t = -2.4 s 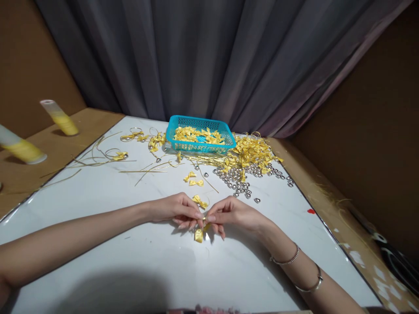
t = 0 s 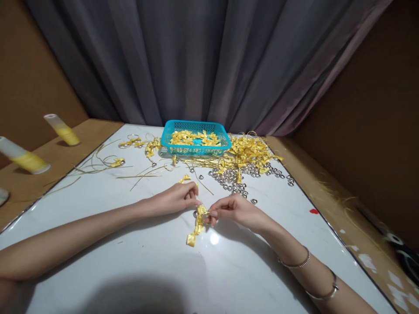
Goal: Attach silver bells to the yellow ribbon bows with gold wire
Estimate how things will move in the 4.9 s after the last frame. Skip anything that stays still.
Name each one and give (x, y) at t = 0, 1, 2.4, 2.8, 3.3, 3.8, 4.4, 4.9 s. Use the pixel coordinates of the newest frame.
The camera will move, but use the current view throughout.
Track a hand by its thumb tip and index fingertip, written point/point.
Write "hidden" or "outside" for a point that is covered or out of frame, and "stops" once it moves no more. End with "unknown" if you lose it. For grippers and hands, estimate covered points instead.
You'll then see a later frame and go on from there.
yellow ribbon bow: (201, 211) (208, 146) (213, 185) (217, 188) (221, 197) (222, 207) (225, 207) (226, 213)
silver bell on gold wire loop: (206, 217) (229, 200) (217, 209) (215, 209) (222, 203) (223, 206) (226, 210) (225, 214)
left hand: (202, 201)/(198, 201) (219, 135)/(210, 136) (207, 182)/(208, 185) (207, 191)/(209, 190) (213, 200)/(215, 201) (218, 202)/(215, 212) (221, 214)/(226, 205) (220, 213)/(224, 219)
right hand: (210, 213)/(210, 221) (237, 198)/(234, 204) (220, 212)/(218, 224) (219, 210)/(215, 218) (226, 202)/(221, 209) (229, 207)/(226, 217) (233, 211)/(233, 224) (230, 215)/(228, 227)

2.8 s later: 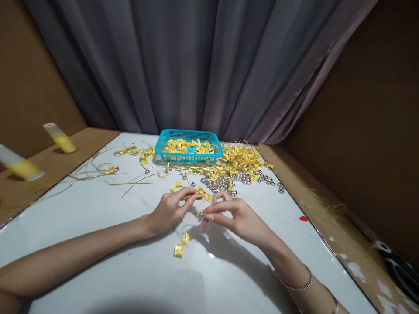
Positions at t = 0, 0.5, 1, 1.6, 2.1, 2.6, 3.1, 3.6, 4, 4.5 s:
yellow ribbon bow: (204, 194) (204, 203) (206, 212) (209, 213) (209, 219) (196, 209) (185, 208) (187, 209) (188, 208) (190, 205)
silver bell on gold wire loop: (200, 215) (206, 209) (209, 212) (212, 216) (210, 220) (199, 212) (188, 210) (190, 212) (190, 205) (189, 208)
left hand: (195, 197)/(197, 196) (199, 206)/(202, 207) (204, 208)/(202, 218) (207, 220)/(213, 211) (206, 219)/(210, 225) (199, 210)/(199, 208) (188, 201)/(180, 218) (185, 206)/(179, 219) (188, 212)/(186, 218) (189, 206)/(186, 218)
right hand: (204, 215)/(200, 223) (211, 208)/(206, 215) (214, 213)/(211, 222) (219, 217)/(217, 230) (216, 221)/(213, 233) (205, 212)/(202, 221) (193, 207)/(192, 217) (197, 209)/(193, 219) (198, 210)/(193, 220) (199, 205)/(194, 197)

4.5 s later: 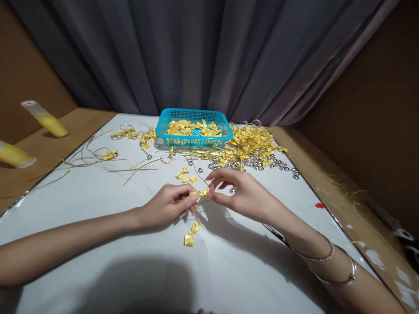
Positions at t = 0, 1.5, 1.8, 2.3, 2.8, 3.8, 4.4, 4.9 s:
right hand: (211, 195)/(204, 186) (207, 200)/(208, 193) (210, 199)/(205, 194) (205, 197)/(200, 200) (206, 197)/(202, 195) (213, 192)/(214, 196) (207, 188)/(203, 183) (212, 185)/(210, 193)

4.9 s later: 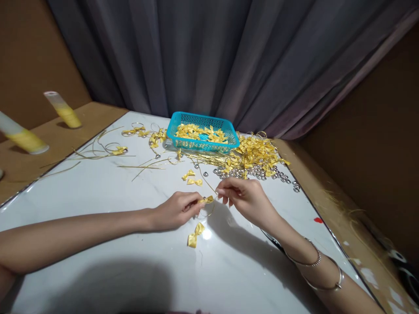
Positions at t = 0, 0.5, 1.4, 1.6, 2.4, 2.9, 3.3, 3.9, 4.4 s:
right hand: (220, 190)/(218, 197) (215, 186)/(216, 194) (216, 188)/(216, 197) (213, 189)/(214, 198) (211, 189)/(213, 197) (210, 195)/(208, 202) (209, 191)/(207, 200) (204, 192)/(208, 201) (204, 197)/(211, 201)

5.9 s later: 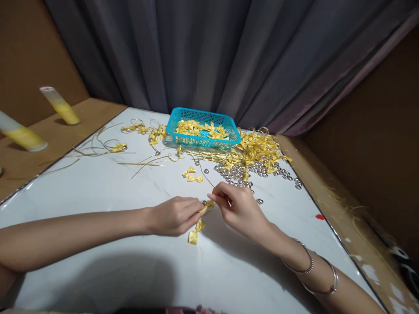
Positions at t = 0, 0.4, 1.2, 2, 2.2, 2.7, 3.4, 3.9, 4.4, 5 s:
yellow ribbon bow: (207, 207) (207, 208) (207, 208) (205, 195) (204, 193) stops
silver bell on gold wire loop: (205, 203) (204, 203) (205, 205) (201, 193) (201, 191) stops
left hand: (202, 213)/(201, 219) (201, 215)/(201, 220) (200, 216)/(201, 221) (199, 203)/(200, 208) (198, 202)/(200, 205) (198, 199)/(201, 202) stops
right hand: (213, 194)/(217, 203) (214, 196)/(217, 204) (216, 198)/(219, 206) (218, 186)/(217, 193) (214, 194)/(214, 199) (208, 197)/(204, 204) (219, 206)/(212, 214) (233, 217)/(235, 231) (235, 219)/(235, 231) (212, 198)/(208, 200)

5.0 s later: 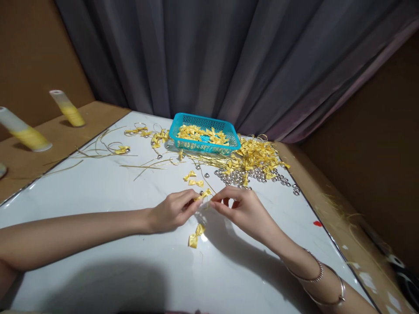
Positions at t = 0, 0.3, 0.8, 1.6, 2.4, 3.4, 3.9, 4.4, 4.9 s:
yellow ribbon bow: (205, 194) (204, 193) (205, 196) (200, 187) (199, 185) (206, 195) (206, 196) (206, 197) (209, 203)
silver bell on gold wire loop: (202, 193) (201, 192) (202, 194) (200, 192) (199, 190) (203, 194) (203, 194) (204, 195) (206, 201)
left hand: (199, 202)/(200, 206) (198, 200)/(199, 206) (200, 203)/(201, 209) (197, 195)/(195, 202) (198, 191)/(195, 199) (201, 200)/(199, 208) (202, 201)/(200, 208) (201, 202)/(201, 208) (203, 208)/(201, 214)
right hand: (212, 201)/(209, 203) (206, 203)/(202, 209) (209, 202)/(210, 212) (213, 218)/(215, 225) (226, 199)/(217, 207) (214, 205)/(213, 206) (217, 202)/(215, 206) (218, 202)/(214, 208) (214, 206)/(214, 214)

